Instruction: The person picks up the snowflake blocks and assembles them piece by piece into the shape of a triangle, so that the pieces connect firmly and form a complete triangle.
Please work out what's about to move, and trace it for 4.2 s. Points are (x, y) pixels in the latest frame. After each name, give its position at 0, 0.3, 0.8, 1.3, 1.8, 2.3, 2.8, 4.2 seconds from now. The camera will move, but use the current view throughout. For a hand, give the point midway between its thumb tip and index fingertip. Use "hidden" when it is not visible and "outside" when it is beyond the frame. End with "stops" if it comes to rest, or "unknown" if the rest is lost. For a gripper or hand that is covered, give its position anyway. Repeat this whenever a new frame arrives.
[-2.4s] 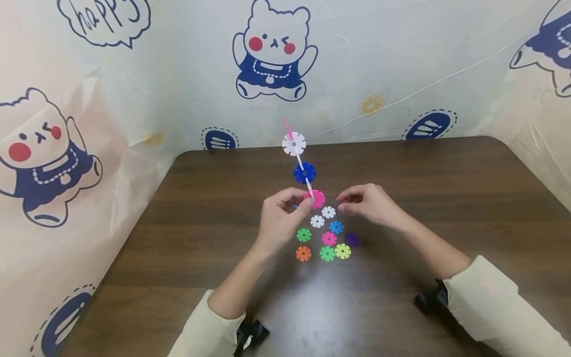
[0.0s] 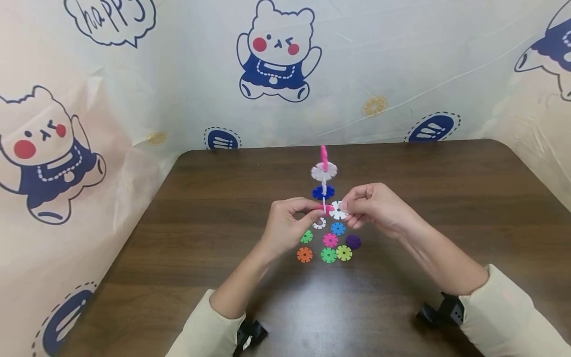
pink, white and navy snowflake block chain: (324, 192) (323, 190) (316, 182) (311, 177) (311, 174) (310, 176) (313, 179) (307, 176)
white snowflake block: (338, 210) (337, 209) (332, 204) (328, 200) (330, 198) (329, 199) (332, 201) (324, 198)
purple snowflake block: (353, 242) (353, 242) (353, 242) (353, 242) (353, 240) (351, 213) (351, 200) (340, 197)
left hand: (316, 211) (316, 211) (310, 206) (306, 201) (307, 199) (306, 200) (308, 203) (303, 200)
right hand: (334, 208) (332, 209) (332, 213) (342, 238) (346, 242) (347, 213) (349, 200) (340, 196)

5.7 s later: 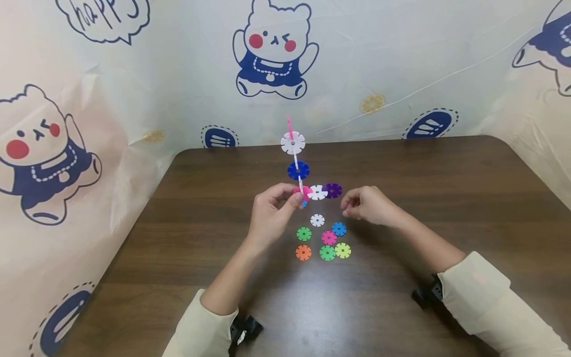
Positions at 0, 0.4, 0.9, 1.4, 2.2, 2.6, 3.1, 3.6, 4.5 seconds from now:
pink, white and navy snowflake block chain: (298, 171) (298, 171) (295, 172) (294, 172) (303, 178) (304, 181) (299, 176) (299, 168) (271, 161)
white snowflake block: (318, 192) (317, 193) (316, 194) (313, 193) (319, 199) (318, 199) (314, 197) (310, 192) (289, 188)
purple snowflake block: (333, 190) (333, 191) (330, 192) (328, 190) (333, 199) (332, 199) (329, 198) (325, 194) (304, 186)
light blue snowflake block: (339, 229) (339, 228) (340, 219) (350, 191) (349, 199) (345, 200) (343, 198) (340, 196) (320, 189)
left hand: (296, 194) (295, 195) (293, 196) (292, 195) (298, 199) (298, 201) (294, 197) (310, 203) (302, 190)
right hand: (335, 214) (330, 229) (334, 218) (344, 191) (342, 197) (338, 198) (337, 196) (333, 195) (329, 248)

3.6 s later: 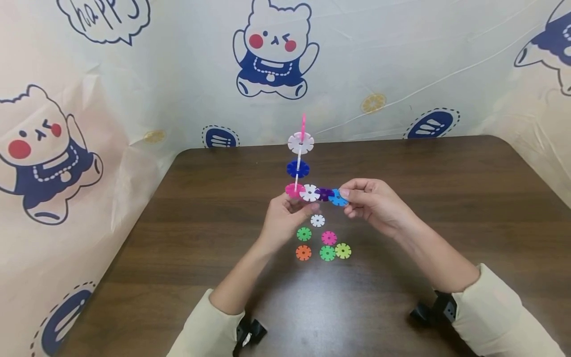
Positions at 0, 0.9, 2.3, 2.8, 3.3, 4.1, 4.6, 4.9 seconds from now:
pink, white and navy snowflake block chain: (298, 169) (270, 161) (269, 161) (270, 163) (273, 165) (273, 163) (279, 154) (276, 153)
white snowflake block: (310, 192) (288, 188) (288, 188) (288, 189) (288, 193) (289, 193) (291, 186) (287, 185)
purple snowflake block: (325, 194) (303, 186) (303, 186) (303, 187) (304, 191) (304, 192) (307, 186) (303, 186)
light blue snowflake block: (338, 197) (318, 189) (318, 189) (318, 190) stops
yellow snowflake block: (343, 251) (341, 250) (343, 192) (337, 193) (334, 197) stops
left hand: (310, 203) (301, 190) (299, 191) (301, 191) (303, 195) (303, 197) (304, 193) (300, 194)
right hand: (333, 195) (329, 248) (343, 193) (336, 194) (332, 199) (328, 198) (331, 195) (330, 200)

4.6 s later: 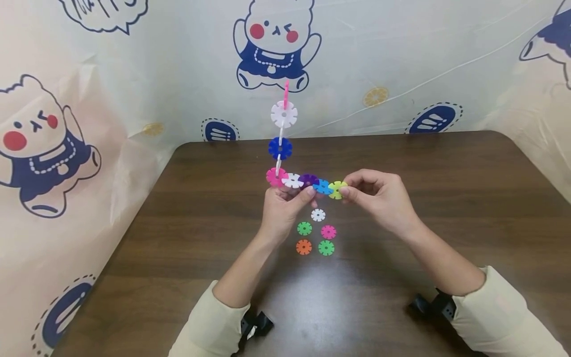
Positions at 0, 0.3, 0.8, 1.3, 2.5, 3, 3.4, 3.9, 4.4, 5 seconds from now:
pink, white and navy snowflake block chain: (280, 148) (278, 147) (275, 146) (264, 150) (249, 147) (250, 146) (254, 146) (285, 135) (304, 139) (333, 144)
white snowflake block: (293, 180) (289, 180) (287, 179) (281, 182) (266, 178) (266, 178) (266, 178) (281, 171) (293, 172) (307, 169)
purple snowflake block: (309, 180) (305, 181) (303, 179) (297, 183) (282, 179) (282, 178) (282, 179) (293, 177) (301, 180) (311, 179)
light blue snowflake block: (322, 186) (318, 188) (317, 185) (312, 185) (298, 181) (297, 181) (298, 182) (305, 185) (310, 190) (314, 190)
yellow snowflake block: (337, 189) (333, 192) (332, 188) (328, 187) (314, 183) (314, 183) (313, 183) (316, 189) (319, 195) (320, 197)
pink snowflake block: (328, 232) (328, 232) (328, 232) (328, 232) (328, 233) (332, 229) (336, 195) (336, 184) (332, 185) (330, 193)
left hand: (306, 188) (301, 188) (300, 187) (311, 193) (300, 188) (299, 189) (298, 190) (302, 194) (304, 199) (307, 200)
right hand: (333, 190) (332, 195) (331, 191) (327, 191) (321, 235) (327, 226) (332, 194) (332, 181) (328, 183) (324, 192)

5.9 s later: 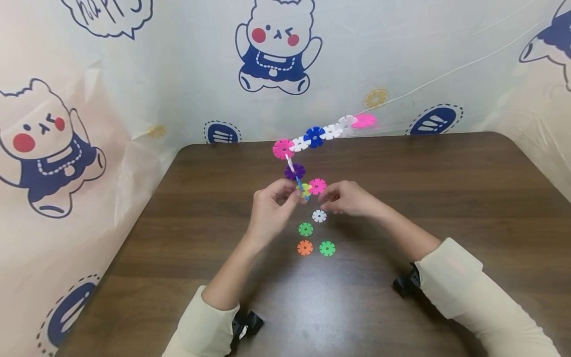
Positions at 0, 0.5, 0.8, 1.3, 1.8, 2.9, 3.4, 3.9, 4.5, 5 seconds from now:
pink, white and navy snowflake block chain: (314, 137) (305, 128) (304, 126) (314, 130) (325, 137) (294, 125) (288, 125) (288, 125) (290, 128) (302, 133)
white snowflake block: (290, 163) (285, 157) (283, 155) (289, 157) (298, 160) (272, 154) (265, 154) (266, 154) (268, 155) (276, 159)
purple snowflake block: (294, 173) (289, 166) (289, 165) (293, 168) (302, 171) (278, 164) (273, 164) (273, 165) (274, 166) (281, 169)
light blue snowflake block: (300, 183) (295, 179) (294, 178) (299, 180) (305, 184) (285, 179) (280, 178) (280, 178) (280, 179) (286, 182)
yellow snowflake block: (305, 189) (301, 186) (301, 186) (305, 188) (311, 193) (292, 186) (287, 186) (288, 186) (286, 186) (292, 189)
pink snowflake block: (317, 186) (313, 182) (313, 182) (317, 184) (323, 191) (304, 183) (299, 182) (299, 182) (297, 183) (303, 186)
white snowflake block: (319, 216) (319, 216) (324, 218) (341, 185) (338, 186) (316, 177) (311, 177) (311, 176) (308, 178) (314, 183)
light blue snowflake block: (305, 198) (305, 198) (305, 198) (305, 198) (305, 198) (305, 198) (305, 198) (299, 199) (326, 177) (326, 180)
left hand: (294, 192) (290, 187) (290, 186) (293, 188) (299, 194) (280, 186) (275, 186) (275, 185) (275, 185) (280, 189)
right hand: (313, 206) (314, 217) (320, 215) (337, 184) (335, 184) (314, 175) (294, 193) (294, 198) (325, 175) (331, 178)

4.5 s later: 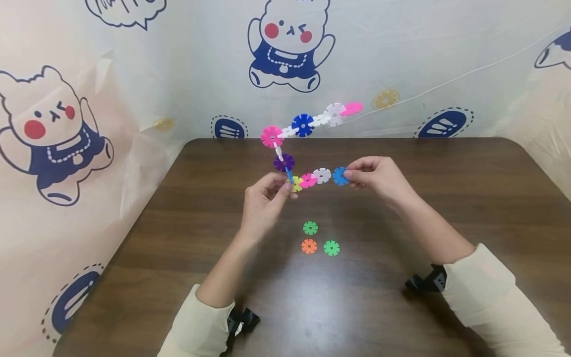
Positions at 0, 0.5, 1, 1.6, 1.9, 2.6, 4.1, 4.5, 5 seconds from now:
pink, white and navy snowflake block chain: (302, 125) (314, 131) (324, 135) (331, 142) (331, 142) (346, 147) (317, 131) stops
white snowflake block: (279, 152) (287, 156) (296, 161) (299, 165) (299, 165) (307, 156) (285, 149) (289, 152) (291, 150)
purple snowflake block: (285, 163) (292, 166) (298, 170) (301, 174) (301, 174) (300, 163) (286, 162) stops
light blue snowflake block: (290, 177) (296, 179) (302, 183) (303, 186) (303, 186) (297, 175) (286, 176) (290, 179) (292, 178)
yellow snowflake block: (296, 183) (302, 187) (306, 190) (306, 193) (306, 193) (290, 179) (285, 185) stops
pink snowflake block: (308, 180) (313, 184) (319, 187) (319, 191) (319, 191) (306, 181) stops
white snowflake block: (321, 176) (327, 181) (332, 183) (333, 187) (332, 187) (322, 180) (315, 185) (318, 186) (318, 182)
light blue snowflake block: (342, 176) (346, 178) (347, 181) (347, 185) (346, 185) (338, 180) (330, 185) (332, 184) (332, 181)
left hand: (285, 183) (290, 187) (295, 191) (295, 193) (295, 194) (289, 180) (282, 187) (285, 190) (286, 189)
right hand: (335, 174) (343, 177) (343, 180) (342, 184) (342, 185) (332, 180) (324, 185) (324, 183) (323, 180)

